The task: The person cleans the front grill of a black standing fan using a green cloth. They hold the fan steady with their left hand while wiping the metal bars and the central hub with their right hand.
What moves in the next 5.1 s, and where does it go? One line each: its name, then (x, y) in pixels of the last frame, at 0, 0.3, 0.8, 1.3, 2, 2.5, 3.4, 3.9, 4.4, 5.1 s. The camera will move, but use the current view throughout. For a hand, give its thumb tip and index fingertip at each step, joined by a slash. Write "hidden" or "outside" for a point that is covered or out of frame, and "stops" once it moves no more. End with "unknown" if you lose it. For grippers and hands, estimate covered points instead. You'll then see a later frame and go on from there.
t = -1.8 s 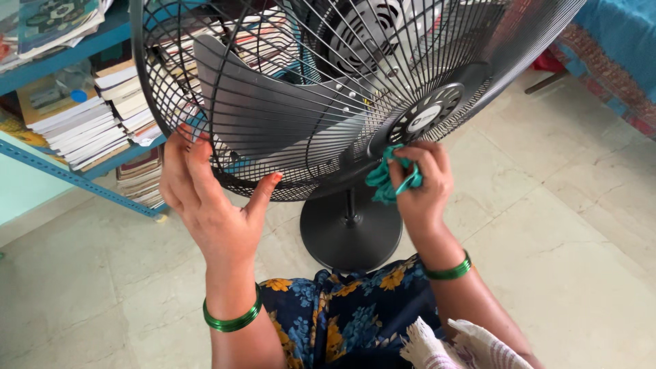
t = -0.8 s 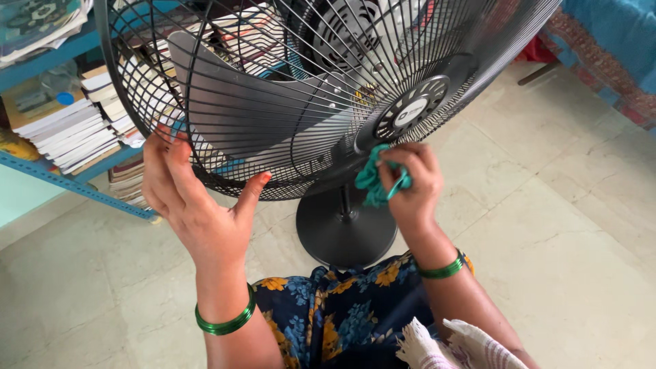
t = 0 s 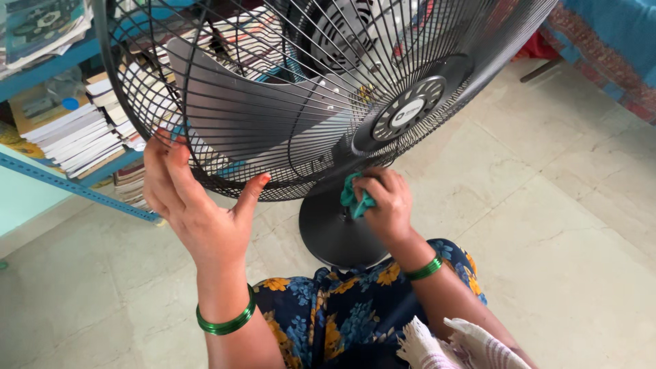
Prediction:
green cloth: (355, 195) (385, 170) (368, 182) (373, 179) (376, 174) (370, 184) (374, 185) (395, 161) (385, 182) (398, 161)
left hand: (273, 176)/(179, 142) (273, 174)/(179, 141) (265, 175)/(167, 142) (263, 174)/(162, 141) (264, 174)/(163, 144) (259, 174)/(161, 142) (264, 174)/(164, 142) (268, 173)/(169, 146) (268, 175)/(169, 142) (270, 176)/(162, 140)
right hand: (358, 189)/(358, 183) (392, 156)/(395, 149) (371, 173)/(373, 168) (374, 170)/(374, 163) (385, 159)/(387, 156) (372, 173)/(374, 166) (379, 173)/(381, 167) (400, 146)/(402, 137) (390, 171)/(391, 164) (406, 145)/(407, 142)

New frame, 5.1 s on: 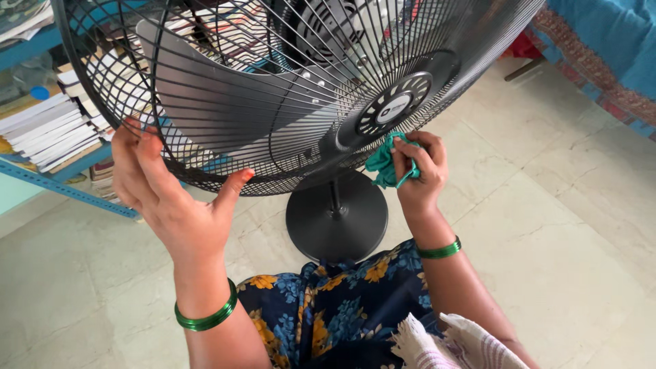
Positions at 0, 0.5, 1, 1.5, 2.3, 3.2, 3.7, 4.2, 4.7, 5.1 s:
green cloth: (388, 161) (381, 174) (386, 161) (383, 171) (392, 160) (389, 153) (392, 164) (392, 161) (392, 152) (395, 161)
right hand: (396, 145)/(397, 142) (389, 159)/(393, 154) (392, 144)/(395, 139) (391, 161)/(396, 154) (400, 148)/(405, 144) (392, 134)/(400, 130) (399, 150)/(409, 146) (400, 142)/(411, 139) (401, 136)/(408, 131) (405, 145)/(412, 143)

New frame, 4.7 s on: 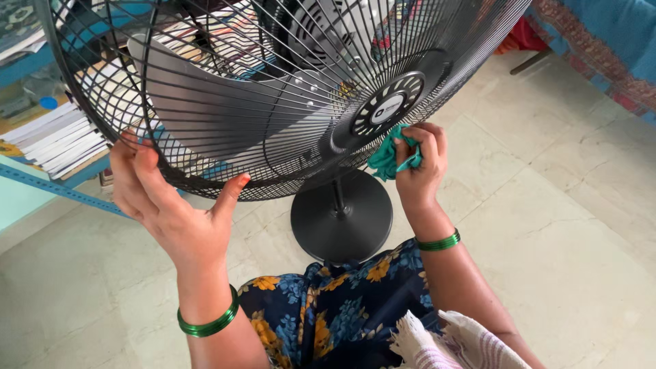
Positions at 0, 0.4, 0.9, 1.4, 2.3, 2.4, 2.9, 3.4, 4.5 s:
green cloth: (391, 154) (396, 161) (396, 162) (385, 158) (405, 165) (404, 164) (396, 167) (386, 156) (404, 163)
left hand: (253, 178)/(147, 150) (254, 176)/(148, 144) (256, 175)/(151, 147) (254, 179)/(148, 145) (242, 174)/(134, 134) (236, 172)/(127, 130) (229, 171)/(121, 130) (228, 171)/(118, 131) (213, 164)/(117, 133)
right hand: (400, 137)/(406, 132) (405, 145)/(413, 143) (405, 141)/(412, 140) (389, 140)/(398, 133) (413, 144)/(420, 142) (412, 144)/(420, 144) (405, 144)/(415, 145) (391, 140)/(397, 133) (411, 145)/(421, 141)

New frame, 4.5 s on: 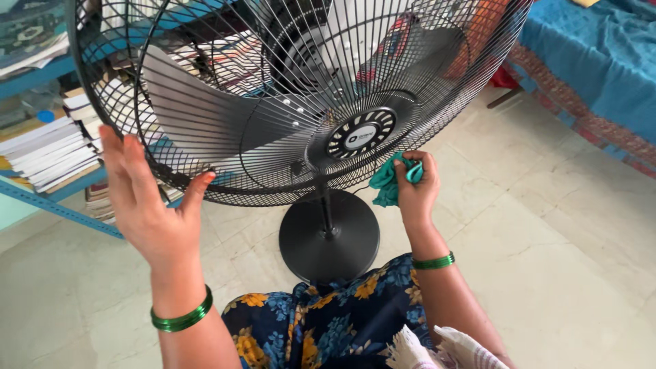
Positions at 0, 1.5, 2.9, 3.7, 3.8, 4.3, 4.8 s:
green cloth: (392, 178) (398, 168) (417, 156) (403, 160) (413, 161) (430, 157) (404, 162)
left hand: (216, 174)/(130, 142) (245, 183)/(178, 160) (251, 187)/(183, 166) (252, 189)/(185, 167) (252, 189)/(184, 165) (243, 185)/(169, 165) (244, 181)/(173, 163)
right hand: (398, 162)/(407, 159) (409, 159)/(413, 151) (430, 139)/(437, 135) (416, 148)/(422, 140) (426, 144)/(433, 139) (442, 139)/(447, 136) (415, 147)/(423, 142)

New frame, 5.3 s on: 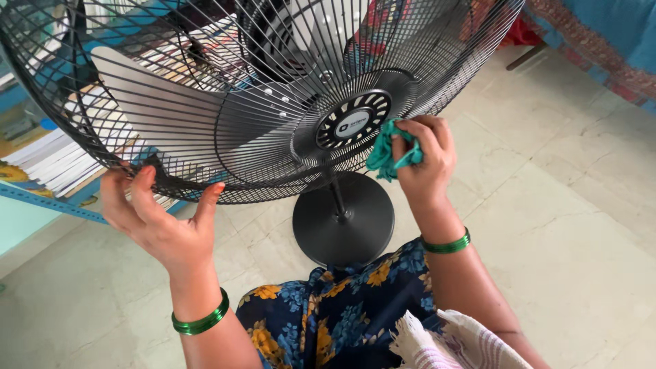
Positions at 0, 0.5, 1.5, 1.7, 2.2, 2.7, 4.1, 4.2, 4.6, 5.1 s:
green cloth: (388, 151) (419, 148) (414, 151) (412, 152) (389, 160) (365, 165) (410, 154) (409, 157) (381, 161) (429, 145)
left hand: (226, 185)/(147, 171) (218, 184)/(144, 163) (187, 173)/(101, 150) (191, 173)/(104, 153) (194, 172)/(100, 155) (191, 174)/(100, 160) (194, 176)/(114, 159) stops
right hand: (398, 132)/(402, 123) (432, 128)/(438, 121) (428, 133)/(437, 125) (428, 134)/(437, 127) (401, 143)/(409, 135) (372, 154)/(372, 143) (422, 135)/(431, 128) (422, 138)/(429, 130) (389, 149)/(393, 137) (440, 129)/(446, 118)

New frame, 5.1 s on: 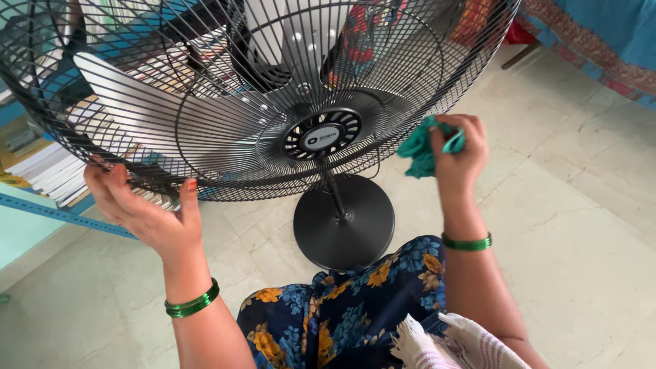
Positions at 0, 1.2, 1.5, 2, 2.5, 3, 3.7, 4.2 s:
green cloth: (424, 146) (411, 150) (385, 155) (366, 158) (391, 153) (466, 120) (422, 139) (404, 146)
right hand: (434, 129)/(440, 118) (422, 132)/(429, 127) (397, 140)/(405, 134) (371, 153)/(371, 135) (401, 138)/(406, 128) (482, 100)/(489, 97) (437, 118)/(443, 112) (415, 129)/(424, 125)

